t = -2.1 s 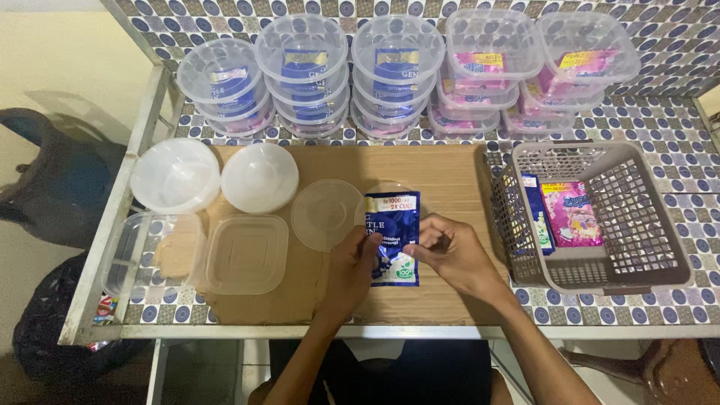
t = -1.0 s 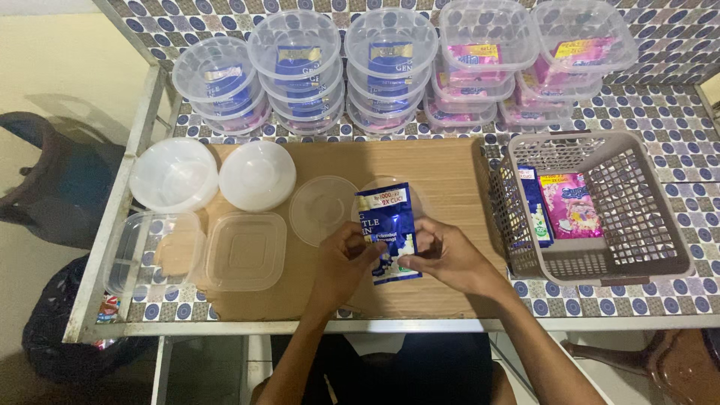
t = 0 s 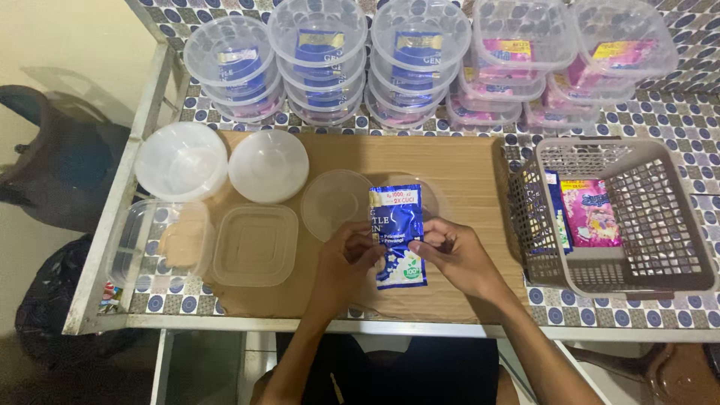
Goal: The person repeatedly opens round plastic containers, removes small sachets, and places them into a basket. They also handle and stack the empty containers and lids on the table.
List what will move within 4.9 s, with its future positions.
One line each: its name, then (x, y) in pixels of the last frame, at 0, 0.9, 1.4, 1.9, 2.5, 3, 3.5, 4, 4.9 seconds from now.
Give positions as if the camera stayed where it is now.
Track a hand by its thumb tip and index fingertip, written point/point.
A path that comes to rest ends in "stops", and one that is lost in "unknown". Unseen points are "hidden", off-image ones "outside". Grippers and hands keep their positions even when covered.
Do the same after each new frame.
blue sachet with white price label: (398, 236) (531, 222) (554, 212) (531, 208) (532, 205) (541, 199) (544, 206) stops
clear round plastic container: (403, 202) (403, 202) (403, 202) (403, 202) (403, 202) (403, 202) (403, 202) (397, 213) (338, 210)
left hand: (382, 250)/(376, 226) (523, 244)/(517, 211) (580, 281)/(583, 240) (585, 267)/(563, 246) (585, 264)/(560, 245) (578, 259)/(575, 230) (447, 279)/(451, 271) (404, 288)/(408, 277) (339, 275)/(347, 259)
right hand: (413, 247)/(409, 244) (571, 236)/(580, 204) (598, 220)/(594, 191) (563, 269)/(568, 191) (567, 260)/(583, 184) (568, 225)/(584, 175) (494, 243)/(497, 237) (432, 254)/(420, 226) (391, 254)/(387, 241)

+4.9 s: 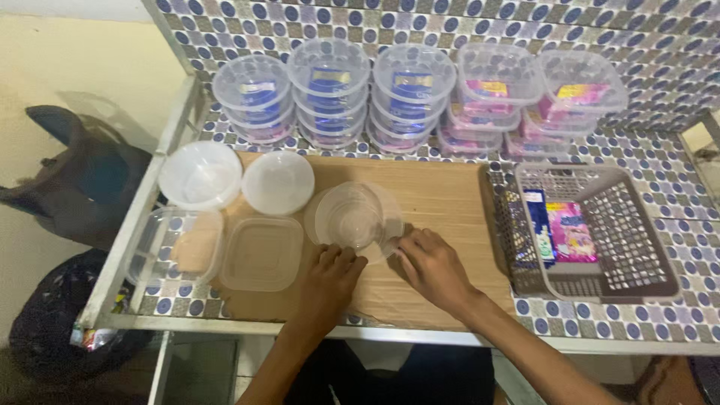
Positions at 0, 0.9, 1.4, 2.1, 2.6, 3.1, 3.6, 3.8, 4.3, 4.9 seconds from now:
clear round plastic container: (352, 218) (219, 178) (190, 176) stops
clear round plastic lid: (341, 217) (341, 217) (341, 217) (341, 217) (335, 224) (371, 244) (373, 246) (374, 244) (352, 230) (291, 196)
left hand: (352, 274)/(360, 259) (222, 229)/(208, 220) (182, 212)/(174, 209) (201, 226)/(190, 211) (323, 277)/(320, 266) (346, 275)/(340, 255) (347, 276)/(344, 257) (346, 275)/(343, 256) (319, 265)/(312, 246) (264, 234)/(256, 219)
right hand: (400, 257)/(397, 245) (267, 213)/(252, 196) (230, 196)/(212, 186) (238, 212)/(228, 193) (335, 243)/(335, 234) (387, 267)/(393, 236) (386, 275)/(398, 238) (381, 282)/(397, 238) (360, 267)/(383, 210) (294, 224)/(318, 168)

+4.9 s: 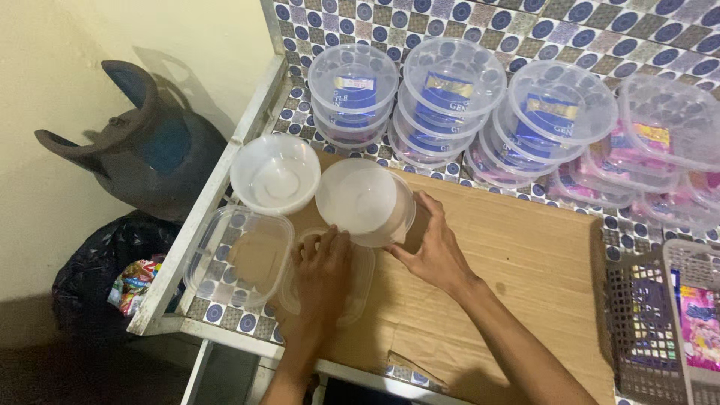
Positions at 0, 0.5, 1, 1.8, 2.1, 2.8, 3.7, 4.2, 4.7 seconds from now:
clear round plastic lid: (372, 207) (358, 197) (356, 195) (346, 191) stops
clear round plastic container: (453, 82) (453, 82) (453, 82) (454, 80) (454, 82) (470, 88) (496, 273) (497, 286) (494, 287)
clear round plastic lid: (454, 77) (454, 77) (454, 77) (455, 73) (455, 75) (472, 80) (497, 270) (498, 283) (495, 285)
blue sachet with gold top: (447, 93) (447, 93) (447, 93) (447, 91) (447, 93) (462, 106) (486, 281) (488, 290) (485, 291)
left hand: (348, 253)/(343, 234) (352, 244)/(345, 222) (353, 244)/(343, 217) (433, 176)/(427, 132) (447, 167)/(446, 116) (456, 171)/(480, 130) (492, 333)/(514, 315) (499, 346)/(517, 328) (508, 340)/(523, 328)
right hand: (386, 250)/(426, 192) (372, 234)/(408, 180) (375, 229)/(391, 184) (460, 133)/(474, 115) (466, 115)/(470, 107) (489, 154)/(496, 145) (526, 342)/(528, 333) (518, 344)/(587, 313) (513, 343)/(573, 309)

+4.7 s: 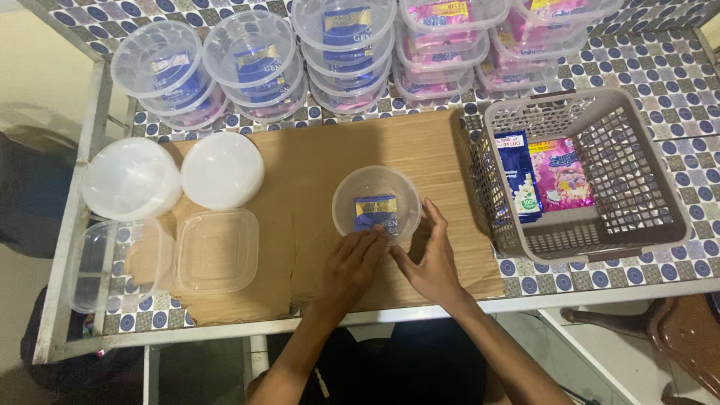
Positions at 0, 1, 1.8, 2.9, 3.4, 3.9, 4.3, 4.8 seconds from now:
clear round plastic container: (377, 207) (377, 208) (375, 207) (360, 215) (359, 219) (361, 221) stops
clear round plastic lid: (377, 205) (377, 205) (375, 205) (360, 213) (358, 217) (360, 218) (354, 211) (365, 209)
blue sachet with gold top: (376, 214) (376, 215) (374, 215) (363, 221) stops
left hand: (380, 249)/(384, 234) (379, 233)/(379, 229) (379, 250)/(378, 237) (356, 238)/(358, 223) (360, 256)/(355, 238) (336, 254)/(334, 231) (320, 239)/(322, 225) (333, 242)/(333, 217)
right hand: (392, 250)/(430, 200) (393, 250)/(430, 200) (394, 250)/(420, 203) (401, 236)/(402, 208) (403, 236)/(400, 196) (400, 233)/(399, 198) (404, 238)/(400, 197) (392, 237)/(392, 198)

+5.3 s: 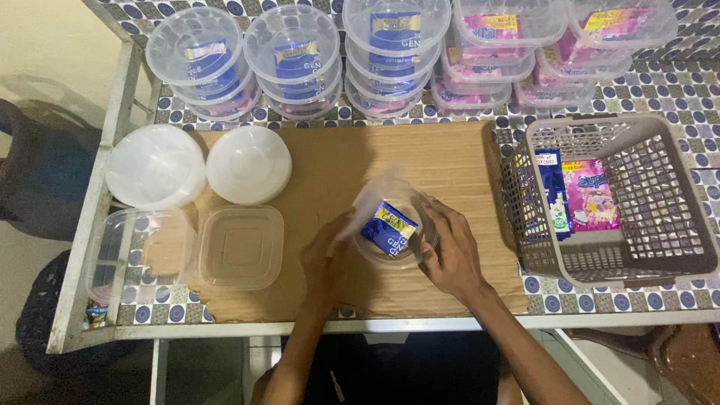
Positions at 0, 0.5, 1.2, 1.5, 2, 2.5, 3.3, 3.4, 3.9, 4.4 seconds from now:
clear round plastic container: (394, 227) (403, 220) (400, 221) (407, 222) (406, 224) (399, 222) (403, 214) stops
clear round plastic lid: (372, 206) (331, 199) stops
blue sachet with gold top: (389, 228) (397, 224) (394, 225) (407, 227) (404, 228) (400, 227) (406, 222) (408, 221) (400, 221) (408, 235)
left hand: (343, 235)/(345, 216) (327, 226)/(315, 225) (354, 239)/(339, 208) (371, 258)/(367, 242) (392, 269)/(373, 250) (389, 266)/(376, 246) (397, 230)/(400, 216) (398, 226)/(396, 220) (399, 230)/(394, 218) (397, 231)/(403, 227)
right hand: (421, 242)/(429, 205) (436, 228)/(447, 202) (438, 228)/(448, 204) (448, 217)/(461, 203) (432, 233)/(430, 199) (417, 228)/(424, 218) (436, 225)/(441, 213) (437, 223)/(441, 207) (417, 238)/(419, 237) (420, 232)/(431, 250)

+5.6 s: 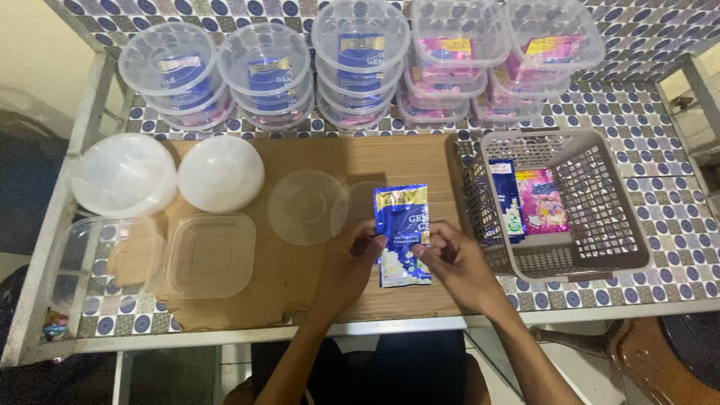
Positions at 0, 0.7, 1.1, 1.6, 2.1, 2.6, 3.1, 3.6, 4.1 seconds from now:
blue sachet with gold top: (403, 235) (509, 212) (543, 202) (513, 195) (513, 192) (516, 199) stops
left hand: (383, 239)/(386, 228) (478, 222)/(473, 201) (528, 249)/(523, 212) (535, 246)/(517, 219) (538, 231)/(537, 203) (495, 233)/(498, 228) (415, 269)/(412, 251) (378, 282)/(365, 272) (364, 280)/(341, 243)
right hand: (414, 251)/(413, 240) (519, 233)/(541, 191) (556, 214)/(571, 178) (524, 251)/(529, 193) (520, 246)/(528, 193) (528, 218)/(540, 181) (436, 251)/(446, 230) (406, 260)/(410, 234) (397, 256)/(413, 223)

